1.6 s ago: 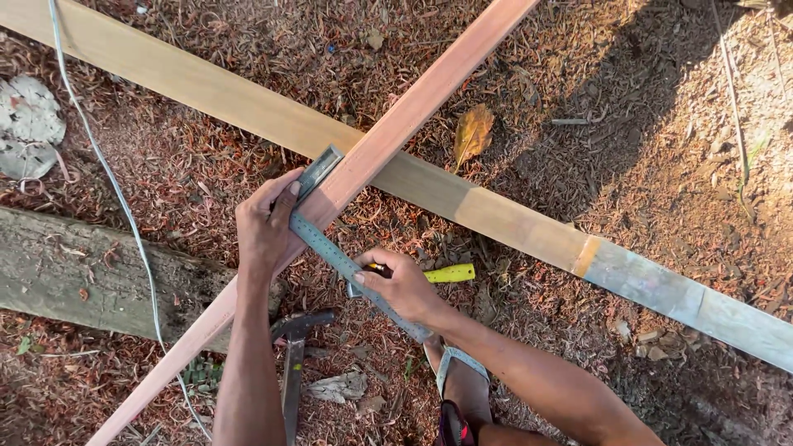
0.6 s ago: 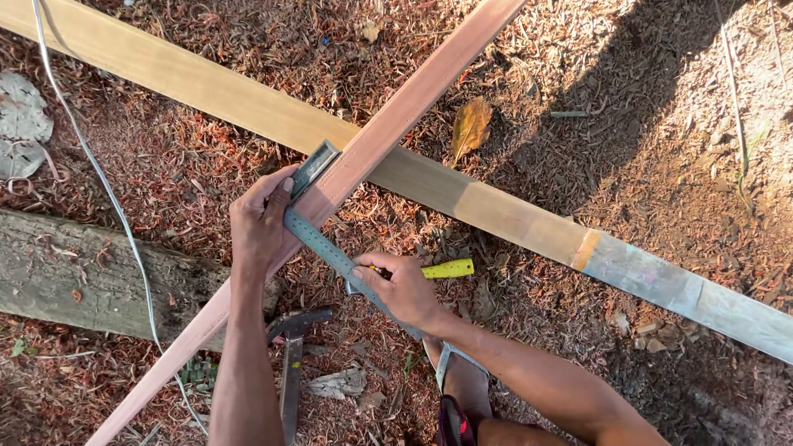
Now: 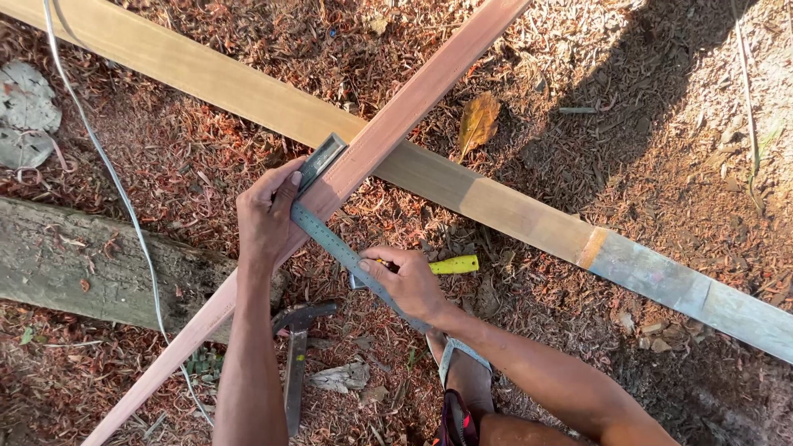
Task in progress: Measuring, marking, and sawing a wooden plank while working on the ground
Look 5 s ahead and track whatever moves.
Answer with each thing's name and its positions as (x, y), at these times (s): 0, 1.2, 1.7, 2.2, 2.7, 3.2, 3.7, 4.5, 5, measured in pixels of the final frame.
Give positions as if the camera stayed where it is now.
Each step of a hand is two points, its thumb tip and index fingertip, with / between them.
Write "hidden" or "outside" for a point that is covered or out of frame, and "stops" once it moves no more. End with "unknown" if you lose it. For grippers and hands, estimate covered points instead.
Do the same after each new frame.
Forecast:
long pinkish wooden plank: (346, 175) (346, 175) (343, 175) (323, 171) (327, 166) stops
metal try square: (322, 235) (322, 240) (385, 167) (372, 179) (299, 225) (303, 224) stops
short yellow pencil: (382, 263) hidden hidden hidden hidden hidden hidden hidden (339, 215)
left hand: (297, 177)/(302, 160) (287, 179)/(295, 163) (282, 233)/(289, 218) (279, 237)/(254, 214) (269, 166)/(279, 161) (278, 163)/(286, 157) stops
right hand: (368, 257)/(358, 250) (365, 238)/(347, 230) (404, 229)/(409, 223) (394, 233)/(393, 232) (328, 265)/(326, 261) (338, 266)/(331, 263) (345, 266)/(337, 266) (360, 249)/(349, 238) (342, 222)/(328, 206)

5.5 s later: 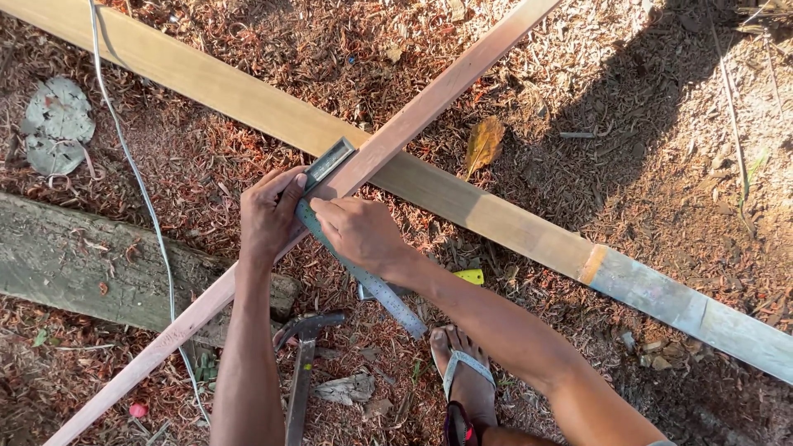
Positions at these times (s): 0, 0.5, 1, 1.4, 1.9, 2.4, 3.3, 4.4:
long pinkish wooden plank: (351, 177) (351, 177) (347, 181) (360, 188) (349, 176) (349, 176) (353, 198) (353, 198)
metal try square: (326, 239) (322, 234) (388, 198) (415, 192) (414, 190) (405, 199) (329, 237) (338, 241)
left hand: (305, 178)/(310, 167) (287, 184)/(295, 173) (302, 253)/(282, 240) (322, 262)/(287, 236) (307, 250)/(280, 232) (306, 246)/(268, 234) (274, 229)/(265, 198) (300, 212)/(309, 196)
right hand: (322, 214)/(311, 209) (354, 265)/(351, 256) (405, 233)/(405, 236) (430, 229)/(429, 226) (428, 228)/(425, 228) (421, 234)/(418, 232) (353, 263)/(352, 262) (358, 273)/(359, 273)

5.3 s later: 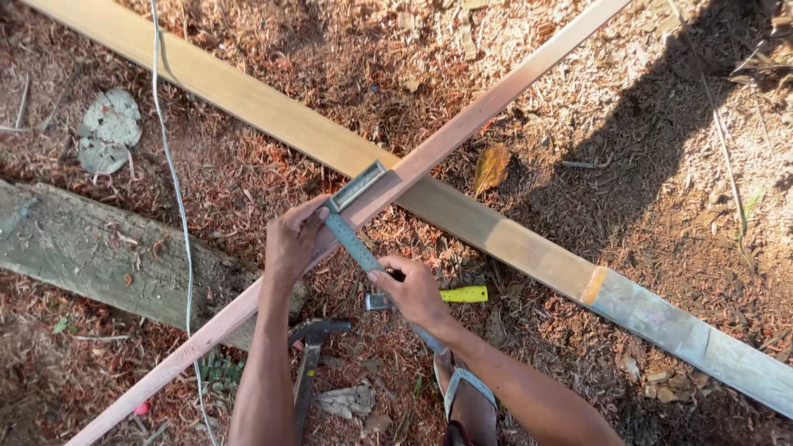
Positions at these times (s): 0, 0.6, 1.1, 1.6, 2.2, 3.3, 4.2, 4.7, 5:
long pinkish wooden plank: (369, 203) (369, 203) (369, 203) (369, 203) (369, 203) (369, 203) (388, 188) (372, 200) (373, 200)
metal try square: (352, 244) (353, 242) (354, 243) (353, 243) (351, 244) (352, 247) (384, 215) (351, 242) (351, 245)
left hand: (319, 213)/(327, 197) (318, 215)/(325, 195) (319, 214)/(329, 192) (317, 213)/(329, 191) (318, 213)/(328, 192) (320, 215)/(327, 194) (326, 256)/(300, 233) (330, 203)/(332, 192) (329, 204)/(334, 191)
right hand: (371, 276)/(369, 273) (372, 274)/(368, 271) (374, 276)/(372, 275) (373, 274)/(371, 277) (384, 242)/(374, 225) (381, 244)/(364, 243) (396, 242)/(394, 243) (370, 268)/(365, 268) (365, 272)/(364, 277)

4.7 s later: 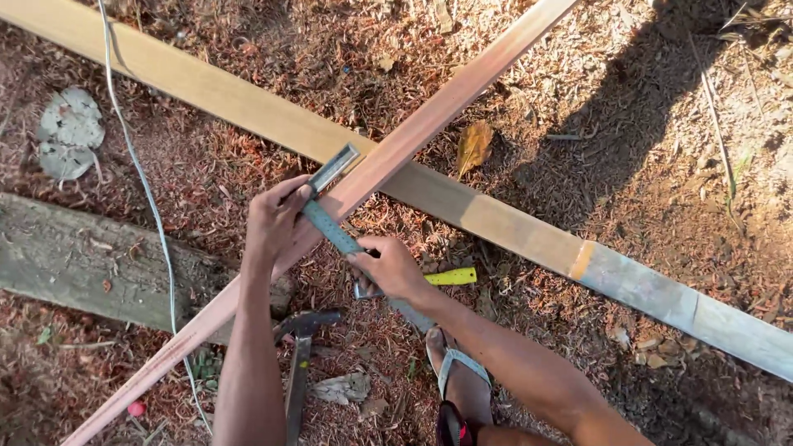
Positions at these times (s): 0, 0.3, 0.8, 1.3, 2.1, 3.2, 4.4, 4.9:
right hand: (354, 258)/(350, 258) (350, 262)/(350, 268) (347, 261)/(350, 269) (348, 260)/(349, 267) (353, 260)/(351, 264) (352, 260)/(351, 263) (346, 229)/(335, 216) (334, 224)/(322, 212)

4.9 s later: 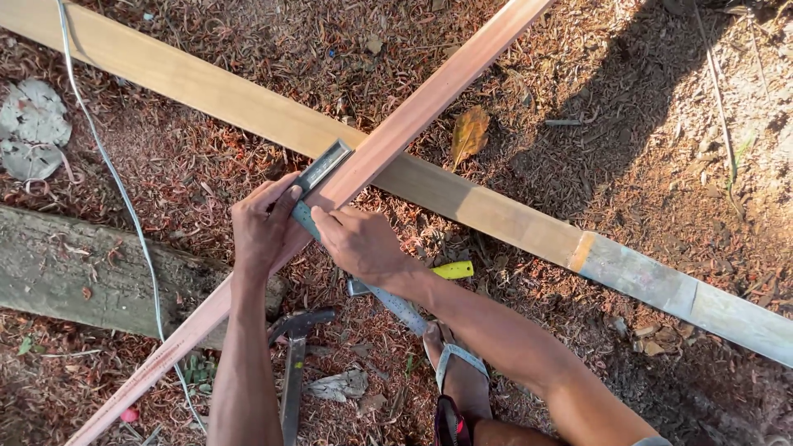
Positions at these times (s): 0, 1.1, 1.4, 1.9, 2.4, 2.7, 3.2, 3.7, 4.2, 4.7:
metal try square: (320, 234) (328, 231) (382, 184) (319, 219) (318, 230) stops
short yellow pencil: hidden hidden hidden hidden hidden hidden hidden hidden (304, 199) (347, 227)
left hand: (296, 192)/(298, 177) (283, 184)/(282, 166) (311, 250)/(289, 246) (240, 194)/(251, 183) (277, 189)/(280, 176) (279, 191)/(286, 171) (286, 194)/(287, 171) (285, 195)/(286, 171) (287, 194)/(287, 169) (277, 194)/(278, 170)
right hand: (322, 225)/(310, 213) (357, 251)/(353, 256) (401, 222)/(396, 225) (349, 253)/(341, 250) (347, 268)/(341, 264) (347, 267)/(339, 261) (347, 267)/(340, 261) (350, 252)/(341, 249) (316, 208)/(299, 196) (352, 231)/(339, 231)

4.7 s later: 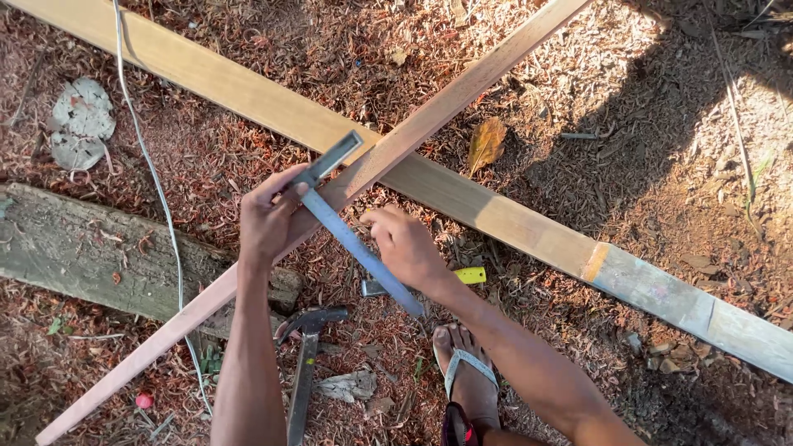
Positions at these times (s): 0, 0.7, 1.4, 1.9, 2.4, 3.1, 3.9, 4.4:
long pinkish wooden plank: (353, 181) (363, 174) (363, 178) (363, 178) (363, 178) (363, 178) (363, 178) (373, 179)
metal try square: (336, 225) (392, 177) (341, 224) (341, 225) (343, 223) (343, 225) (329, 214) (412, 176)
short yellow pencil: (368, 222) hidden hidden hidden hidden (356, 194) (364, 227) hidden
left hand: (304, 188)/(305, 165) (323, 242)/(294, 210) (313, 182)/(320, 167) (312, 182)/(321, 167) (315, 178)/(323, 164) (315, 181)/(322, 164) (297, 178)/(301, 163) (326, 242)/(301, 221)
right hand: (372, 225)/(360, 226) (408, 219)/(406, 215) (362, 257)/(361, 256) (364, 261)/(363, 258) (367, 260)/(365, 257) (366, 206)/(352, 189) (362, 239)/(366, 236) (421, 215)/(421, 222)

